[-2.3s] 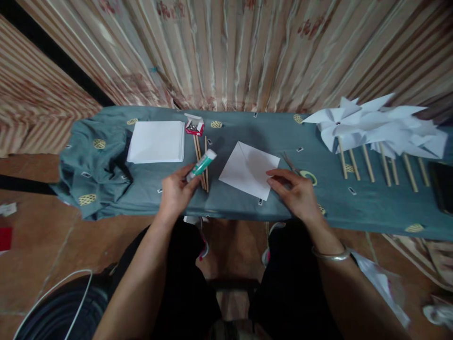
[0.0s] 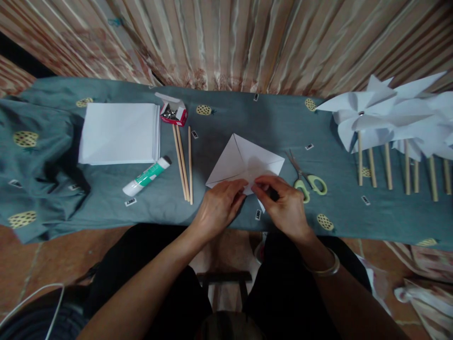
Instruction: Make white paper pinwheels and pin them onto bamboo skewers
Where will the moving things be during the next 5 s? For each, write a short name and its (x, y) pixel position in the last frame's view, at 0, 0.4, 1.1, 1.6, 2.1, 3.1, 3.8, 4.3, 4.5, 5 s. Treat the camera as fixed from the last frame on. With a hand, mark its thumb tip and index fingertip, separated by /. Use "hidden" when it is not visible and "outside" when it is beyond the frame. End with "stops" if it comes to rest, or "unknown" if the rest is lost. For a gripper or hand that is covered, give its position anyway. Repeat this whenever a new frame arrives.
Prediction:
white paper square for a pinwheel: (245, 171) (245, 170) (244, 170) (244, 170) (244, 171) (245, 172) (241, 178) (235, 187) stops
left hand: (244, 194)/(247, 186) (243, 192)/(248, 189) (242, 192)/(247, 189) (242, 192)/(247, 190) (242, 192)/(247, 190) (240, 197)/(245, 190) (233, 202)/(239, 182) (247, 219)/(245, 213) (244, 218)/(244, 215) (237, 213)/(238, 200)
right hand: (256, 187)/(253, 185) (257, 187)/(248, 184) (255, 188)/(244, 180) (254, 187)/(243, 178) (253, 186)/(243, 177) (270, 172)/(270, 153) (278, 178)/(273, 162) (278, 203)/(270, 196) (270, 207)/(260, 200) (246, 201)/(242, 198)

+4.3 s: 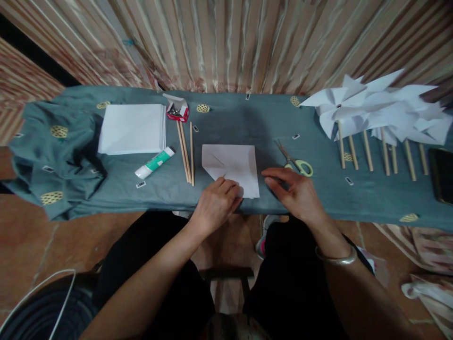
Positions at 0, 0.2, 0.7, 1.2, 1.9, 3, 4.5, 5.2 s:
left hand: (241, 196)/(240, 192) (239, 195)/(239, 194) (232, 191)/(233, 179) (232, 194)/(237, 185) (231, 191)/(236, 185) (231, 191)/(236, 185) (231, 193)/(236, 188) (226, 194)/(233, 177)
right hand: (267, 180)/(261, 176) (260, 184)/(252, 179) (240, 180)/(237, 179) (238, 178)/(237, 177) (238, 177)/(237, 176) (240, 178)/(225, 174) (236, 181)/(222, 175) (253, 149)/(249, 141)

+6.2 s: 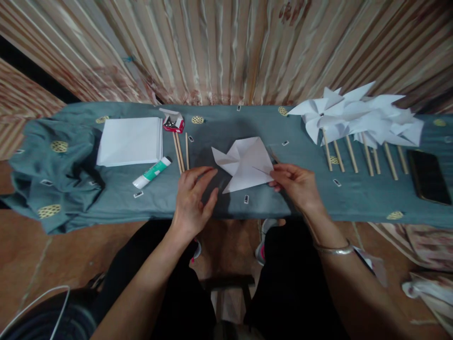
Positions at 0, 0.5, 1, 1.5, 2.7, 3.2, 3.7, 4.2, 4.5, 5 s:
white paper square for a pinwheel: (244, 165) (245, 178) stops
left hand: (216, 188)/(219, 172) (241, 209)/(245, 193) (248, 211)/(246, 195) (243, 197)/(244, 190) (237, 194)/(240, 191) (237, 193)/(240, 190) (237, 193)/(240, 190) (237, 197)/(239, 190) (234, 197)/(238, 188) (225, 194)/(233, 181)
right hand: (267, 174)/(271, 171) (275, 199)/(267, 192) (258, 208)/(251, 196) (253, 194)/(249, 191) (249, 187)/(241, 184) (248, 188)/(240, 183) (248, 186)/(236, 178) (250, 185)/(236, 179) (256, 185)/(240, 176) (261, 165)/(257, 148)

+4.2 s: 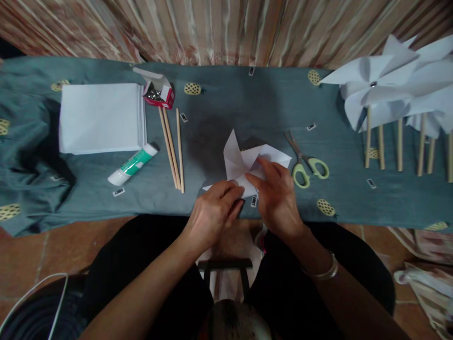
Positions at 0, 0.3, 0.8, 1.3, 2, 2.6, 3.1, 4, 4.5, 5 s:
white paper square for a pinwheel: (248, 173) (249, 172) (249, 174) (240, 184) (238, 181) stops
left hand: (241, 200)/(244, 191) (238, 200)/(243, 188) (227, 196)/(236, 179) (239, 214)/(240, 204) (237, 214)/(239, 210) (235, 217)/(247, 205) (236, 216)/(244, 208) stops
right hand: (258, 185)/(241, 176) (266, 186)/(246, 174) (275, 159)/(272, 134) (285, 198)/(278, 182) (276, 205)/(258, 197) (252, 196)/(248, 186) (252, 199)/(243, 193) (252, 199)/(239, 190) (250, 198)/(235, 186) (243, 195)/(230, 182)

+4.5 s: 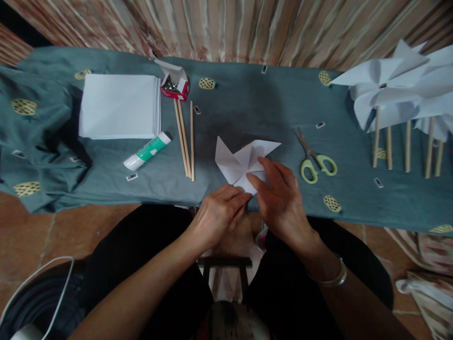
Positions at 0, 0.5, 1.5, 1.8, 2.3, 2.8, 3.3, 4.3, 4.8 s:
left hand: (244, 204)/(253, 196) (244, 204)/(253, 199) (243, 204)/(252, 199) (244, 206)/(252, 201) (215, 178)/(224, 172) (220, 172)/(228, 158) (212, 168)/(216, 155) (255, 212)/(252, 190) (245, 200)/(250, 200)
right hand: (259, 188)/(245, 177) (253, 186)/(240, 172) (253, 184)/(239, 171) (252, 184)/(233, 167) (253, 183)/(231, 168) (253, 186)/(230, 174) (265, 179)/(245, 163) (285, 177)/(279, 160) (283, 188)/(272, 180)

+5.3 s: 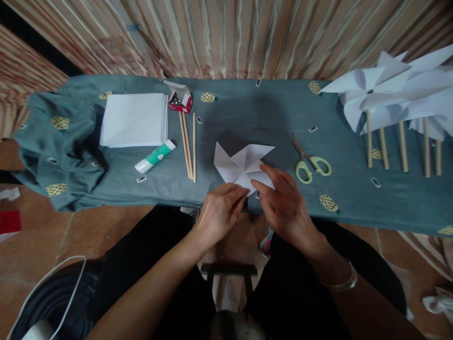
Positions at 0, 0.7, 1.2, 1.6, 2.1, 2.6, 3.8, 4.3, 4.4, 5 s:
right hand: (264, 195)/(249, 183) (259, 194)/(245, 181) (254, 191)/(243, 178) (255, 189)/(244, 178) (253, 189)/(242, 177) (253, 188)/(243, 178) (255, 193)/(242, 177) stops

